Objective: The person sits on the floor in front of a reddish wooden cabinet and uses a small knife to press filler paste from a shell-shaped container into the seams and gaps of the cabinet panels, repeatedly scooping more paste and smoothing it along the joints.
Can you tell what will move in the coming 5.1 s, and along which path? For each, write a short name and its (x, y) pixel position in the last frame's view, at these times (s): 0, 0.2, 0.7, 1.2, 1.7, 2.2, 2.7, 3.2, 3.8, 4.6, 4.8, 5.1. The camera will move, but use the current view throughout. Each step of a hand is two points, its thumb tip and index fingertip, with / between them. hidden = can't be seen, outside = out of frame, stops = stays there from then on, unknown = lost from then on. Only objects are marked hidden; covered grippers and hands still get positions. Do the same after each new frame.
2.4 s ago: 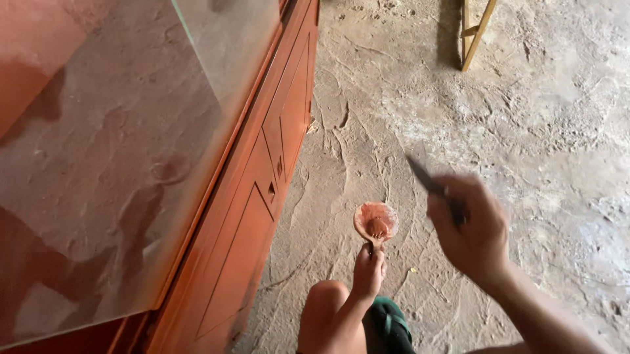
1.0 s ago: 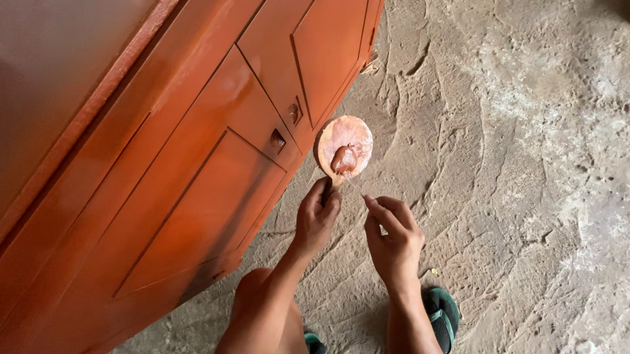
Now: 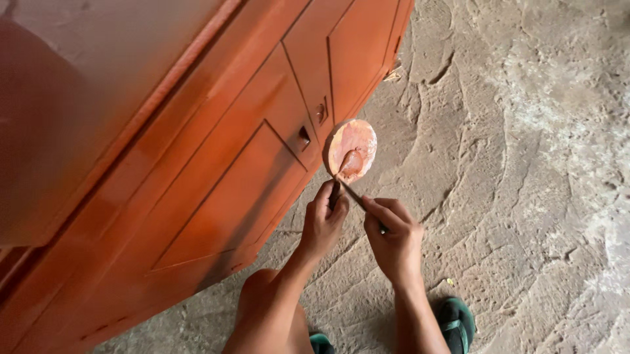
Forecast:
small metal knife with dark handle: (360, 203) (357, 189) (266, 159) (251, 151) (222, 143) (243, 141) (255, 142) (244, 140) (245, 144) (245, 138) (250, 141) (243, 142)
round handled scoop of filler paste: (351, 151) (347, 152) (352, 156) (346, 159) (342, 160) (342, 160) (343, 162) (338, 162) stops
left hand: (346, 194)/(347, 191) (344, 183)/(346, 182) (354, 182)/(362, 179) (347, 187)/(353, 185) (341, 192)/(348, 189) (340, 192)/(347, 190) (338, 194)/(344, 192) (338, 192)/(343, 189) stops
right hand: (372, 213)/(367, 197) (356, 202)/(358, 190) (267, 168)/(271, 143) (253, 160)/(255, 133) (218, 168)/(224, 138) (245, 163)/(247, 135) (253, 163)/(252, 137) (250, 160)/(246, 137) (249, 164)/(249, 133) (249, 160)/(247, 136) (249, 161)/(250, 137) (246, 163)/(246, 140)

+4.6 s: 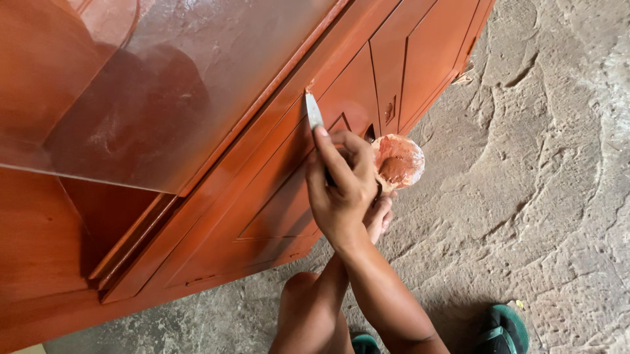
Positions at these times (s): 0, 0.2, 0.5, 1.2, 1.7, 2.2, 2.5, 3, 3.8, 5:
small metal knife with dark handle: (319, 133) (322, 136) (317, 136) (324, 132) (314, 135) (322, 133) (315, 129) (315, 132) (330, 120) (332, 115)
left hand: (394, 195)/(398, 192) (394, 195)/(396, 191) (396, 193)/(400, 190) (398, 189)/(398, 185) (395, 193)/(397, 190) (395, 194)/(399, 191) (393, 194)/(398, 192) (391, 192)/(398, 189) (389, 189)/(395, 186) (388, 184)/(397, 187)
right hand: (319, 154)/(321, 131) (319, 155)/(324, 132) (316, 157)/(320, 134) (324, 152)/(329, 130) (311, 162)/(317, 137) (323, 156)/(327, 129) (309, 154)/(316, 127) (309, 154)/(314, 129) (328, 148)/(334, 122) (327, 143)/(334, 115)

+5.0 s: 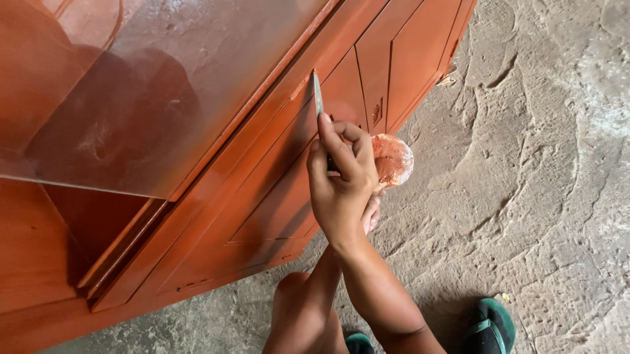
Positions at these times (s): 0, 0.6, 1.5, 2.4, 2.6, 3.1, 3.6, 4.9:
small metal knife with dark handle: (321, 117) (300, 142) (320, 121) (366, 95) (363, 87) (337, 96) (353, 83) (322, 110)
round handled scoop of filler paste: (388, 161) (385, 161) (384, 161) (330, 206) (331, 194) (316, 216) (312, 211) (305, 227)
left hand: (377, 184)/(386, 187) (376, 182)/(386, 188) (375, 178)/(385, 189) (318, 250)/(330, 252) (313, 241)/(329, 242) (301, 262)/(315, 263) (295, 251)/(309, 253) (287, 271)/(303, 270)
right hand: (316, 145)/(322, 118) (312, 168)/(311, 142) (328, 135)/(326, 122) (366, 109)/(367, 93) (365, 100)/(366, 80) (346, 104)/(346, 86) (352, 97)/(351, 78) (323, 123)/(321, 109)

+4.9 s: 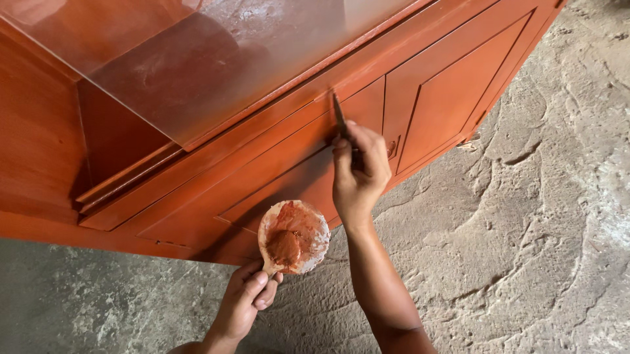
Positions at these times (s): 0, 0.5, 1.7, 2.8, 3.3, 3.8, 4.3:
small metal knife with dark handle: (343, 129) (417, 167) (354, 305) (341, 296) (354, 187) (320, 170) (307, 169)
round handled scoop of filler paste: (293, 238) (308, 242) (340, 245) (329, 242) (266, 278) (244, 291) (243, 292)
left hand: (262, 274)/(278, 279) (282, 275)/(294, 277) (310, 296)/(314, 293) (304, 295)/(303, 291) (237, 312)/(262, 317) (208, 331)/(241, 332) (205, 332)/(238, 333)
right hand: (340, 141)/(342, 128) (412, 173)/(429, 167) (371, 334)/(363, 307) (352, 319)/(345, 295) (351, 197)/(359, 187) (321, 178)/(328, 159) (307, 182)/(317, 159)

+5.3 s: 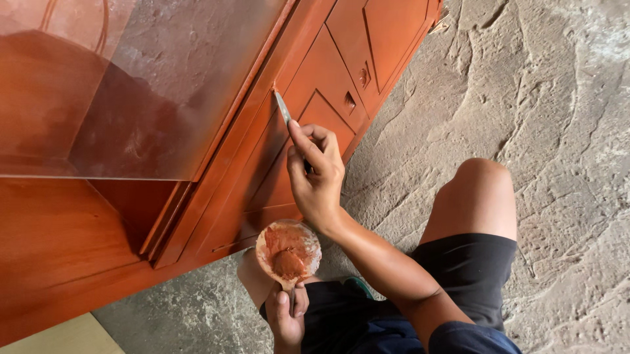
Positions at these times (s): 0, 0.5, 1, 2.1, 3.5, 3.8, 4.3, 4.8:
small metal knife with dark handle: (291, 127) (296, 127) (287, 126) (282, 128) (304, 123) (296, 122) (295, 115) (294, 127)
left hand: (279, 291)/(301, 282) (281, 291)/(302, 282) (283, 291)/(303, 282) (287, 289)/(307, 279) (288, 285)/(308, 276) (286, 286)/(307, 276) (287, 282)/(309, 267) (286, 282)/(308, 270)
right hand: (294, 149)/(291, 125) (297, 148)/(292, 126) (293, 147)/(288, 125) (282, 155)/(281, 129) (302, 140)/(300, 122) (298, 138)/(295, 120) (302, 139)/(299, 117) (295, 146)/(291, 128)

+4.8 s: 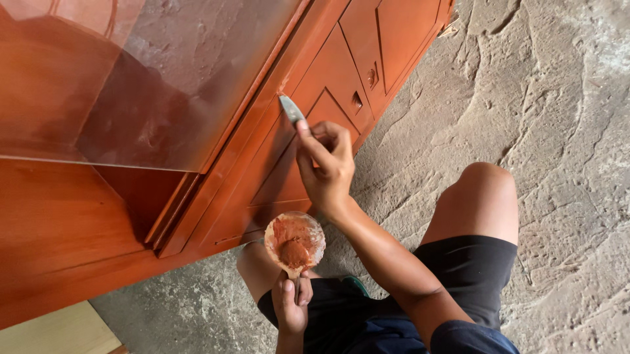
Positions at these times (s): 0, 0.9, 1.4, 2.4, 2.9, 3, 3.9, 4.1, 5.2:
small metal knife with dark handle: (300, 124) (316, 110) (301, 122) (312, 109) (311, 109) (308, 112) (333, 150) (372, 188) (342, 93)
round handled scoop of filler paste: (294, 242) (302, 240) (301, 241) (302, 243) (301, 243) (301, 243) (306, 228) (321, 208) (326, 222)
left hand: (285, 278)/(306, 267) (291, 278)/(312, 270) (292, 277)/(312, 271) (293, 279)/(313, 273) (292, 279)/(312, 272) (292, 279)/(312, 272) (308, 262)/(320, 252) (324, 248)/(330, 236) (330, 256)/(337, 244)
right hand: (300, 144)/(298, 126) (320, 128)/(318, 109) (306, 142)/(304, 123) (319, 119)/(315, 103) (316, 112)/(312, 98) (315, 114)/(311, 100) (339, 156)/(336, 145) (379, 192)/(374, 181) (339, 89)/(337, 76)

